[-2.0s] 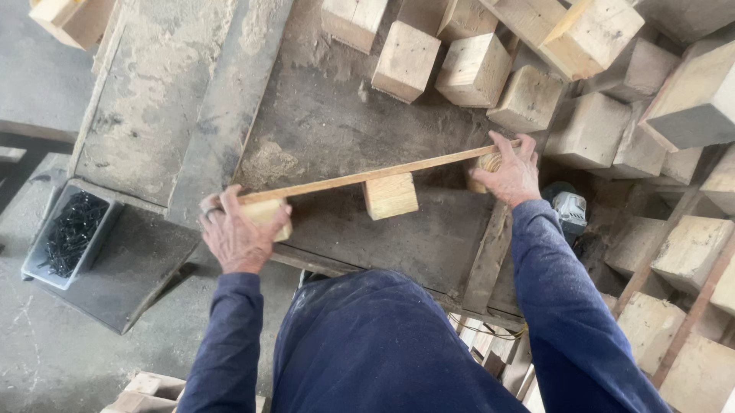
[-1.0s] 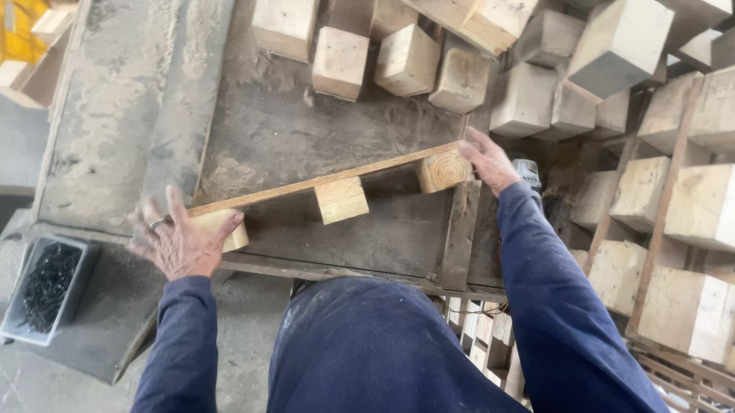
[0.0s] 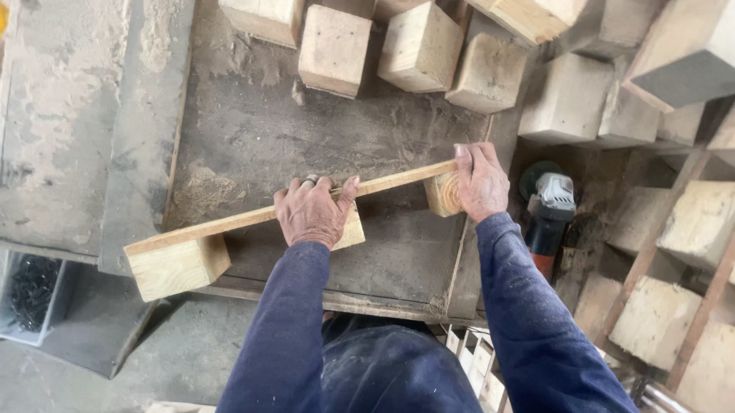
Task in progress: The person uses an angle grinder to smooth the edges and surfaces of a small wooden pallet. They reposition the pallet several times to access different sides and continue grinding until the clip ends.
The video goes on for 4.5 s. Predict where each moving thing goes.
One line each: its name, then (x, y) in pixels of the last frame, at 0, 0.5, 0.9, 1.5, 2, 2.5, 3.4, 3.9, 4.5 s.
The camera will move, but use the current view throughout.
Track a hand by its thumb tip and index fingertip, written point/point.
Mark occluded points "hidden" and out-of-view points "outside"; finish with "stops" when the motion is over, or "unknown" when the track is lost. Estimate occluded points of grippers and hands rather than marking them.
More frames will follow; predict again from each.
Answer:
wooden pallet runner with three blocks: (324, 204) (338, 190) (344, 187) (329, 188) stops
angle grinder: (549, 220) (566, 220) (574, 201) (569, 225) (482, 233) (383, 195) (236, 248) (184, 275) (244, 259)
left hand: (358, 177)/(329, 194) (345, 165)/(337, 181) (340, 198)/(335, 183) (329, 337)/(308, 307) (398, 379)/(421, 361) (337, 311)/(336, 301) (230, 264)/(245, 251) (183, 284)/(205, 271) (242, 272)/(257, 260)
right hand: (457, 148)/(458, 149) (532, 259)/(580, 246) (537, 249)/(571, 239) (537, 262)/(543, 250) (451, 276)/(448, 259) (350, 252)/(353, 238) (260, 327)/(274, 252) (210, 352)/(205, 268) (262, 337)/(276, 256)

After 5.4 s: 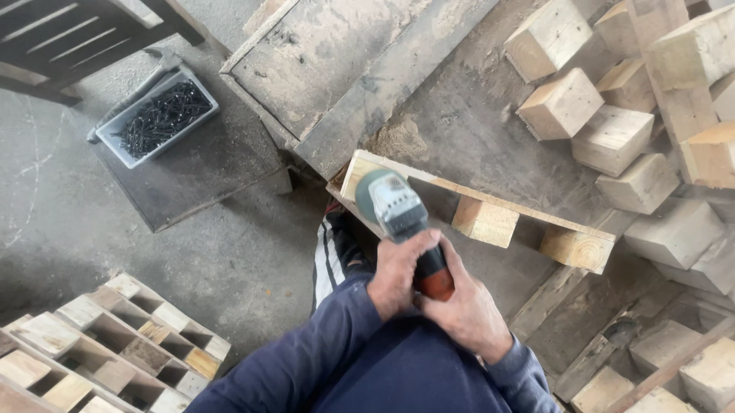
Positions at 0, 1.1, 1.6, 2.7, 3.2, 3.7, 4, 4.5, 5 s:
angle grinder: (405, 224) (384, 237) (384, 219) (387, 241) (422, 232) (417, 243) (388, 246) (413, 252) (385, 253)
left hand: (430, 238)/(430, 237) (410, 240)/(411, 237) (411, 237)/(413, 233) (414, 253)/(414, 246) (448, 256)/(449, 251) (446, 258)/(445, 252) (417, 259)/(416, 252) (439, 265)/(436, 257) (413, 265)/(415, 259)
right hand: (420, 302)/(444, 235) (409, 309)/(424, 233) (410, 303)/(425, 228) (419, 317)/(428, 240) (439, 313)/(461, 245) (439, 320)/(457, 247) (421, 322)/(429, 243) (434, 326)/(449, 250) (420, 325)/(427, 248)

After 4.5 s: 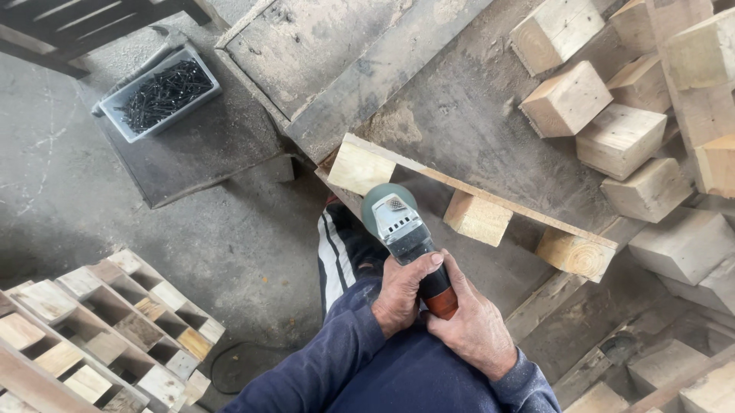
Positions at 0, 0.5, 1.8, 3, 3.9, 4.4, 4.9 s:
angle grinder: (409, 243) (381, 241) (479, 238) (476, 223) (539, 264) (572, 291) (604, 299)
left hand: (434, 257)/(432, 250) (407, 254)/(411, 250) (507, 256)/(501, 253) (496, 239)/(494, 239) (566, 283)/(557, 280) (602, 312)/(591, 309) (630, 320)/(618, 317)
right hand: (425, 318)/(445, 244) (411, 317)/(424, 240) (478, 313)/(515, 252) (478, 298)/(511, 236) (534, 333)/(571, 282) (570, 361)/(603, 309) (590, 359)/(629, 326)

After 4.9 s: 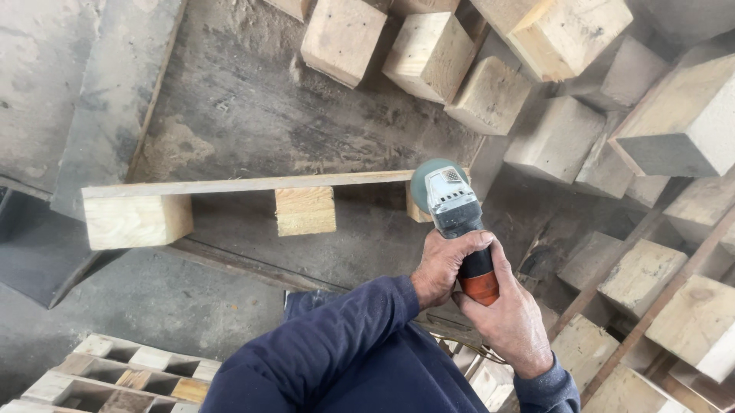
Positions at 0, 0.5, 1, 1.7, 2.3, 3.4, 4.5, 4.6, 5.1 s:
angle grinder: (458, 221) (373, 214) (339, 235) (296, 249) (298, 282) (343, 277) (312, 288) (311, 288) (342, 285)
left hand: (481, 237)/(480, 233) (398, 226)/(403, 223) (360, 249)/(364, 243) (317, 265)/(323, 260) (317, 282)/(325, 277) (365, 276)/(371, 271) (336, 298)/(343, 288) (335, 303)/(342, 292) (364, 301)/(368, 291)
right hand: (456, 294)/(497, 237) (394, 292)/(418, 218) (361, 310)/(389, 239) (316, 327)/(341, 249) (320, 349)/(338, 264) (358, 342)/(385, 263) (344, 359)/(357, 278) (344, 363)/(355, 281) (362, 357)/(385, 280)

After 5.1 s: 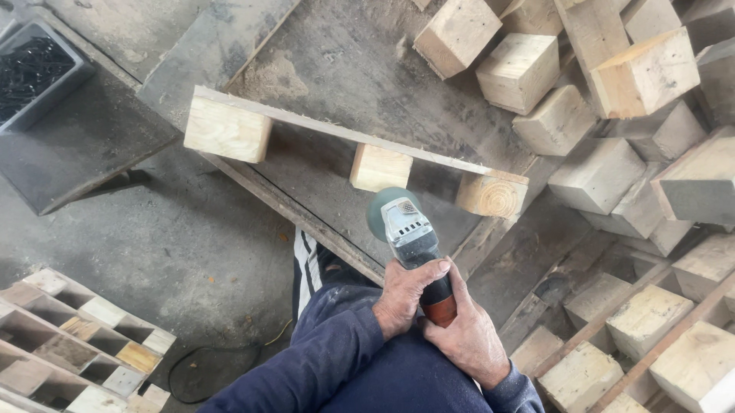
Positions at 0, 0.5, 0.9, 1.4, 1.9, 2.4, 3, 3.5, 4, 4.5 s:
angle grinder: (416, 249) (426, 245) (401, 233) (421, 228) (424, 225) (410, 225) (417, 249) (421, 220) (423, 224) (504, 224)
left hand: (443, 264)/(440, 259) (453, 261)/(447, 253) (428, 248)/(426, 243) (448, 249)/(445, 241) (449, 243)/(445, 240) (437, 243)/(435, 243) (444, 270)/(437, 266) (448, 238)/(441, 236) (452, 237)/(447, 238) (532, 242)/(523, 241)
right hand: (421, 321)/(455, 255) (428, 319)/(463, 255) (414, 306)/(442, 243) (422, 302)/(459, 247) (417, 297)/(460, 245) (404, 300)/(448, 246) (415, 326)/(450, 268) (425, 299)/(453, 236) (434, 299)/(456, 236) (501, 296)/(534, 247)

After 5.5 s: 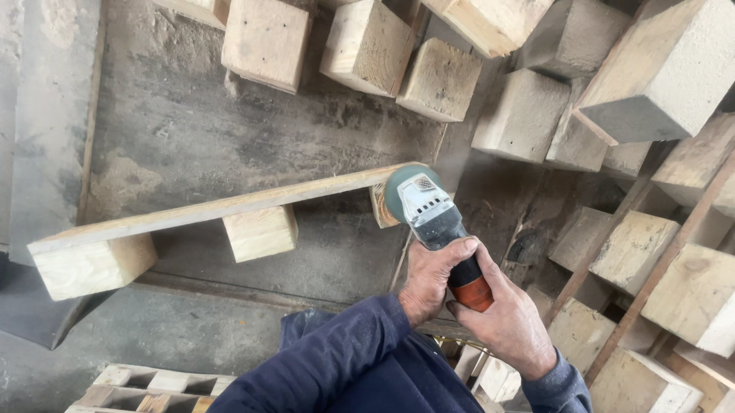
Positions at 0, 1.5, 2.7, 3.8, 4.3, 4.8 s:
angle grinder: (440, 229) (418, 242) (414, 251) (442, 281) (453, 279) (462, 278)
left hand: (469, 242)/(464, 234) (450, 266)/(447, 261) (443, 270)/(442, 262) (470, 301)/(466, 290) (485, 302)/(478, 291) (494, 301)/(486, 289)
right hand: (451, 304)/(482, 235) (432, 325)/(462, 254) (428, 331)/(461, 259) (450, 349)/(480, 281) (460, 346)/(491, 283) (466, 344)/(496, 283)

